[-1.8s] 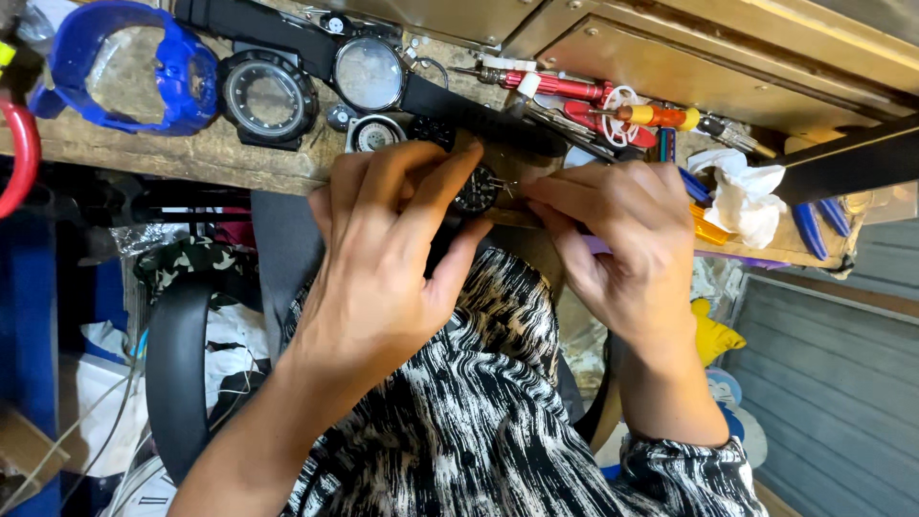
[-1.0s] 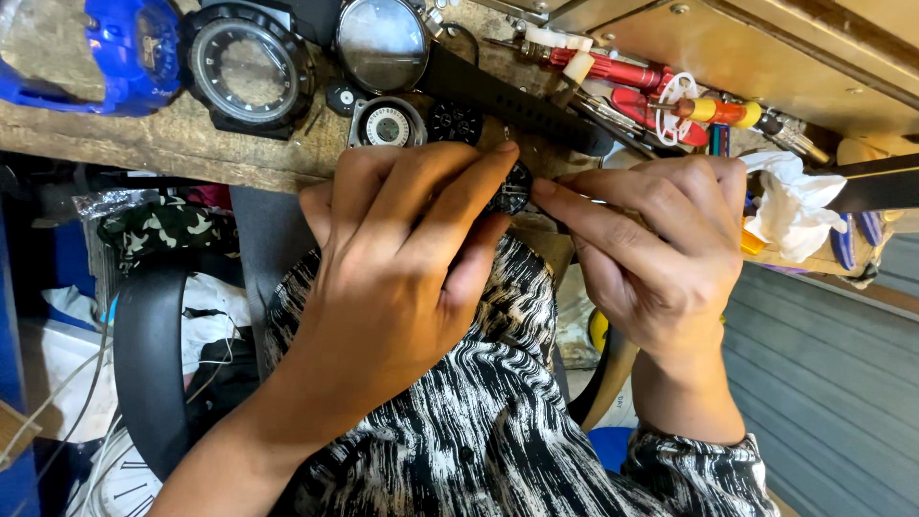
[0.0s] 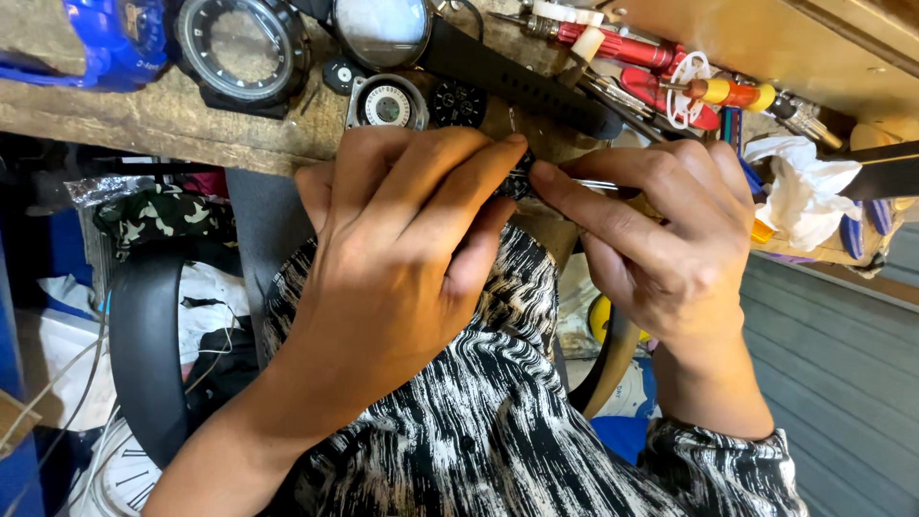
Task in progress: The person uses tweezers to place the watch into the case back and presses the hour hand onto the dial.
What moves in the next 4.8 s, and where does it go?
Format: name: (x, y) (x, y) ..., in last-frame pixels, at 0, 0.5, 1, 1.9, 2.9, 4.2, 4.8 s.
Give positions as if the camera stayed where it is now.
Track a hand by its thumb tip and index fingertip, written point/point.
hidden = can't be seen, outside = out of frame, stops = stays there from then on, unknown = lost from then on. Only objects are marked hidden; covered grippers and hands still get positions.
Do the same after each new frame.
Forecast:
black watch dial with movement: (515, 175) (517, 177) (527, 186) (570, 175) stops
metal tweezers: (592, 185) (608, 174) (577, 197) (638, 195) (648, 194) (646, 208) (653, 211)
left hand: (508, 208)/(516, 144) (505, 211)/(519, 156) (523, 212)/(538, 147) (586, 228)/(620, 133) (588, 224)/(617, 131) (587, 226)/(610, 138) (593, 234)/(612, 143)
right hand: (591, 183)/(539, 175) (601, 177)/(614, 154) (573, 191)/(584, 176) (624, 189)/(640, 179) (626, 187)/(642, 182) (615, 182)/(627, 180) (624, 186)/(629, 183)

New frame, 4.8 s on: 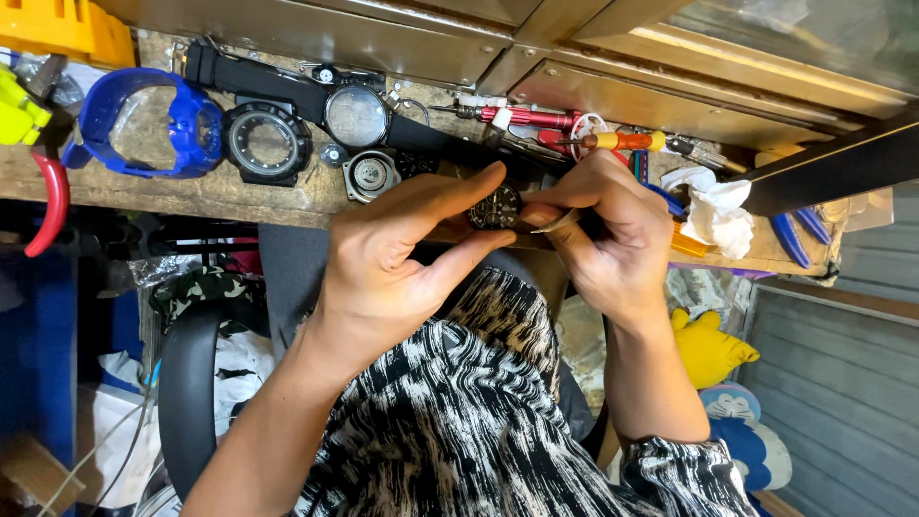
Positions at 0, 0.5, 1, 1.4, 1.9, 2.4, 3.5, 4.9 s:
black watch dial with movement: (494, 208) (456, 208) stops
metal tweezers: (556, 223) (548, 193) (491, 198) (511, 206) (520, 201) (522, 202) (507, 208) (515, 201)
left hand: (510, 242)/(492, 172) (469, 243)/(456, 182) (486, 258)/(450, 178) (458, 234)/(451, 184) (453, 226)/(448, 177) (457, 226)/(447, 175) (455, 227)/(442, 182) (458, 227)/(451, 182)
right hand: (530, 206)/(536, 204) (580, 198)/(556, 176) (515, 199)/(504, 194) (505, 206)/(493, 197) (495, 207)/(486, 201) (496, 212)/(482, 199) (501, 218)/(476, 198) (505, 208)/(480, 197)

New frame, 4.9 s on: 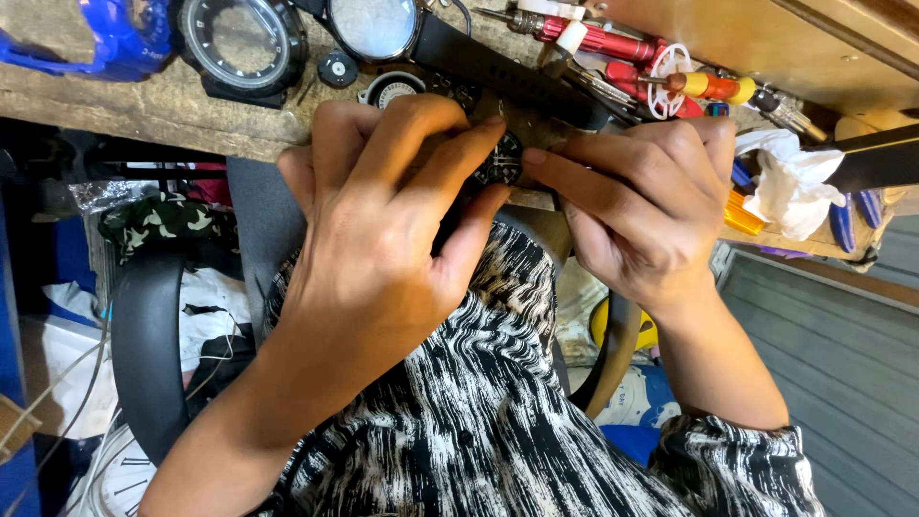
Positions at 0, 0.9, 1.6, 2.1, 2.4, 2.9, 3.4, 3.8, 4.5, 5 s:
black watch dial with movement: (500, 159) (497, 162) (499, 163) (496, 162) (499, 164) (499, 164) (551, 172) (593, 237) (637, 314) (657, 351)
metal tweezers: (577, 165) (570, 171) (574, 176) (568, 176) (576, 165) (589, 145) (608, 185) (665, 260) (727, 362) (755, 412)
left hand: (500, 193)/(500, 132) (500, 188)/(492, 131) (497, 190)/(499, 158) (499, 174)/(488, 174) (503, 182)/(490, 171) (508, 199)/(488, 114) (551, 211)/(541, 139) (602, 282)/(613, 192) (640, 357)/(653, 284) (661, 390)/(679, 338)
right hand: (566, 174)/(529, 155) (562, 188)/(523, 166) (558, 186)/(520, 169) (548, 185)/(516, 170) (564, 180)/(520, 157) (615, 155)/(614, 137) (591, 179)/(591, 153) (630, 244)/(647, 219) (677, 322)/(690, 295) (699, 361)/(715, 325)

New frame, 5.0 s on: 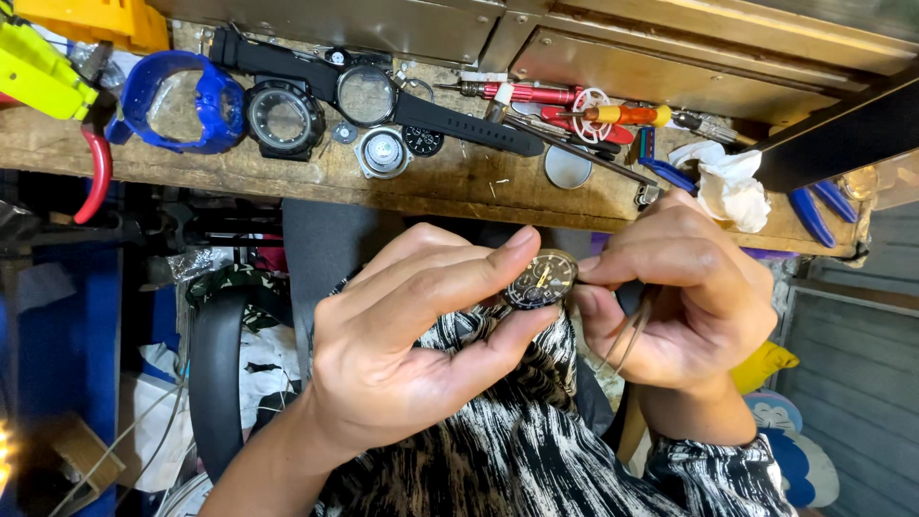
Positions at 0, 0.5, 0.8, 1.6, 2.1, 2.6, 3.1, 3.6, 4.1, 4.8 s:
black watch dial with movement: (541, 279) (541, 289) (543, 290) (538, 293) (535, 289) (538, 293) (541, 293) (535, 289) (529, 288) (507, 272)
metal tweezers: (633, 327) (641, 330) (644, 331) (621, 346) (649, 338) (658, 323) (660, 326) (689, 326) (675, 316) (638, 296)
left hand: (553, 310)/(518, 245) (553, 328)/(517, 252) (552, 330)/(516, 254) (550, 329)/(514, 259) (546, 325)/(505, 258) (547, 331)/(511, 260) (552, 331)/(514, 258) (545, 328)/(505, 254) (542, 324)/(502, 256) (521, 307)/(480, 236)
right hand: (583, 290)/(600, 268) (594, 299)/(598, 272) (594, 299)/(599, 272) (585, 300)/(600, 282) (584, 291)/(601, 274) (601, 294)/(590, 284) (597, 298)/(601, 280) (583, 295)/(604, 275) (581, 291)/(590, 272) (560, 274)/(558, 259)

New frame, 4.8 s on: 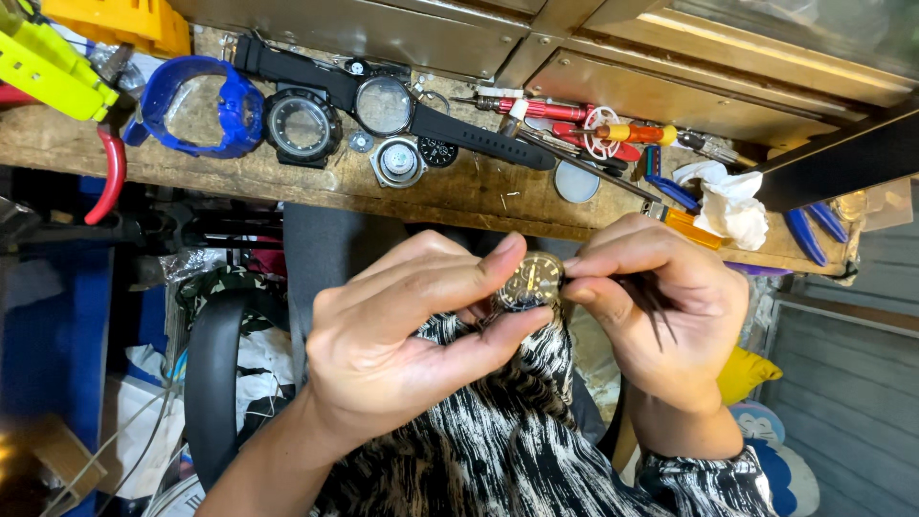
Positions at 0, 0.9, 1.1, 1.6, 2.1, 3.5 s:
black watch dial with movement: (528, 283) (472, 177) (471, 178) (472, 172) stops
metal tweezers: (655, 309) (495, 182) (531, 188) (537, 188) (535, 190) (527, 189)
left hand: (543, 318)/(509, 248) (473, 203)/(456, 152) (483, 203)/(458, 149) (470, 195)/(462, 158) (471, 195)/(470, 161) (468, 187)/(470, 166)
right hand: (579, 285)/(575, 270) (526, 191)/(506, 174) (519, 191)/(499, 179) (516, 191)/(498, 180) (512, 192)/(497, 179) (529, 193)/(497, 183)

